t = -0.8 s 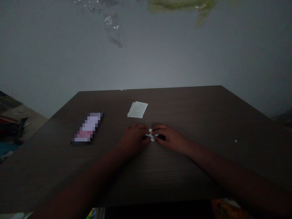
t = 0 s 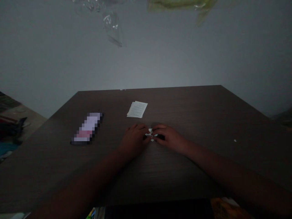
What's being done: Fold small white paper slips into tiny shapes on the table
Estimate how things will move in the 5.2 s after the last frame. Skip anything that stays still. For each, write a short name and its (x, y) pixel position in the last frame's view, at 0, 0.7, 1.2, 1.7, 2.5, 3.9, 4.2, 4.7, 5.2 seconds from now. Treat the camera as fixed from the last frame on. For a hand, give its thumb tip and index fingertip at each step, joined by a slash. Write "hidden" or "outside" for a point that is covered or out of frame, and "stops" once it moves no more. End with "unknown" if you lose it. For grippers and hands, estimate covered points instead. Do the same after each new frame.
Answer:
right hand: (151, 139)/(148, 138) (153, 140)/(148, 140) (157, 143)/(151, 147) (158, 142)/(149, 144) (159, 142)/(149, 145) (159, 140)/(149, 143) stops

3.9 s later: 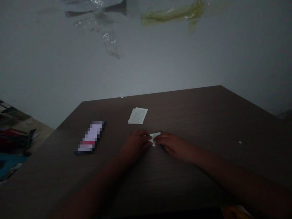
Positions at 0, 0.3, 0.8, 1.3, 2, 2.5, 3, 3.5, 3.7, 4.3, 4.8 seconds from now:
right hand: (162, 146)/(152, 149) (162, 147)/(152, 150) (162, 146)/(151, 150) (161, 146)/(150, 149) (161, 146)/(148, 142) (161, 146)/(148, 143) (160, 146)/(147, 143) (160, 147)/(149, 148) stops

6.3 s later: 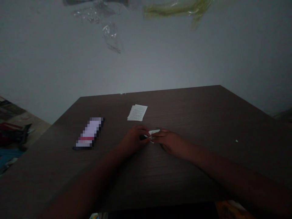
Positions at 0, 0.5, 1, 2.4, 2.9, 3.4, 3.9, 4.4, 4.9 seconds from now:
small folded white paper slip: (152, 135) (152, 134) (151, 135) (154, 143) (155, 142) stops
left hand: (148, 139)/(151, 138) (148, 138)/(150, 137) (140, 135)/(149, 137) (146, 140)/(154, 141) (146, 145)/(157, 143) (145, 145)/(156, 145) (144, 146)/(155, 144) (145, 146)/(155, 144) (147, 147)/(156, 144)
right hand: (159, 142)/(147, 144) (158, 146)/(148, 145) (159, 145)/(149, 145) (162, 137)/(156, 139) (160, 142)/(158, 146) (156, 136)/(156, 139) (159, 138)/(158, 141) (165, 141)/(163, 140) (163, 140)/(162, 140)

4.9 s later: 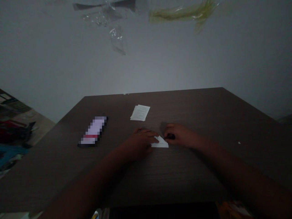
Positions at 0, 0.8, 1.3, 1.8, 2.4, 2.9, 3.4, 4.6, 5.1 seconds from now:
small folded white paper slip: (159, 142) (159, 142) (159, 142) (160, 142) (160, 143) (159, 143) (159, 143) (159, 141) (156, 136)
left hand: (149, 147)/(158, 144) (149, 147)/(158, 144) (148, 147)/(158, 144) (147, 148)/(158, 145) (147, 151)/(160, 145) (152, 148)/(158, 145) (153, 148)/(159, 144) (154, 138)/(157, 140) (152, 135)/(153, 136)
right hand: (164, 141)/(163, 141) (164, 141)/(164, 141) (166, 143)/(165, 143) (162, 138)/(164, 140) (159, 135)/(163, 137) (163, 144)/(162, 143) (162, 149)/(161, 146) (161, 138)/(162, 140) (159, 142)/(155, 142)

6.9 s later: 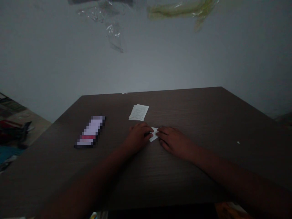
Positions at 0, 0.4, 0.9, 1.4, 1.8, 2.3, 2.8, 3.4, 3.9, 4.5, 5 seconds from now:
small folded white paper slip: (154, 134) (157, 134) (159, 136) (159, 137) (159, 136) (160, 141) (161, 141) (161, 141) (162, 128) (157, 137) (156, 136)
left hand: (149, 135)/(153, 133) (148, 135)/(153, 134) (155, 140)/(158, 138) (155, 142)/(158, 137) (155, 144)/(158, 137) (156, 146)/(159, 140) (155, 146)/(158, 139) (154, 143)/(157, 133) (151, 136)/(155, 127) (153, 145)/(153, 139) (152, 141)/(153, 142)
right hand: (160, 140)/(153, 136) (167, 132)/(162, 129) (162, 134)/(160, 135) (159, 136)/(160, 134) (158, 145)/(159, 135) (160, 139)/(159, 132) (164, 129)/(165, 127) (161, 133)/(163, 133) (161, 137)/(159, 135) (160, 139)/(157, 137) (159, 139)/(157, 140)

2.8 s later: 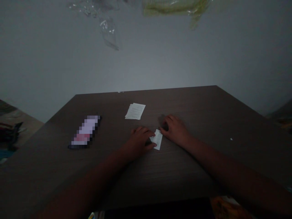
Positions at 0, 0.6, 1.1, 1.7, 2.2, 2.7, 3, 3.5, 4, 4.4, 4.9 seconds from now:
small folded white paper slip: (157, 139) (157, 139) (158, 127) (153, 136) (153, 135) (153, 134) (149, 135) stops
left hand: (152, 145)/(154, 138) (150, 142)/(153, 131) (147, 135)/(151, 126) (149, 144)/(150, 138) (148, 140)/(149, 141) (149, 137)/(151, 134) (145, 135)/(149, 132) stops
right hand: (160, 127)/(162, 125) (158, 132)/(159, 132) (157, 136)/(156, 134) (156, 138)/(153, 136) (155, 137)/(154, 139) (158, 131)/(156, 132) (154, 142)/(146, 141) (154, 145)/(145, 141) (153, 146)/(145, 142) (152, 148)/(144, 141) (150, 151)/(144, 142)

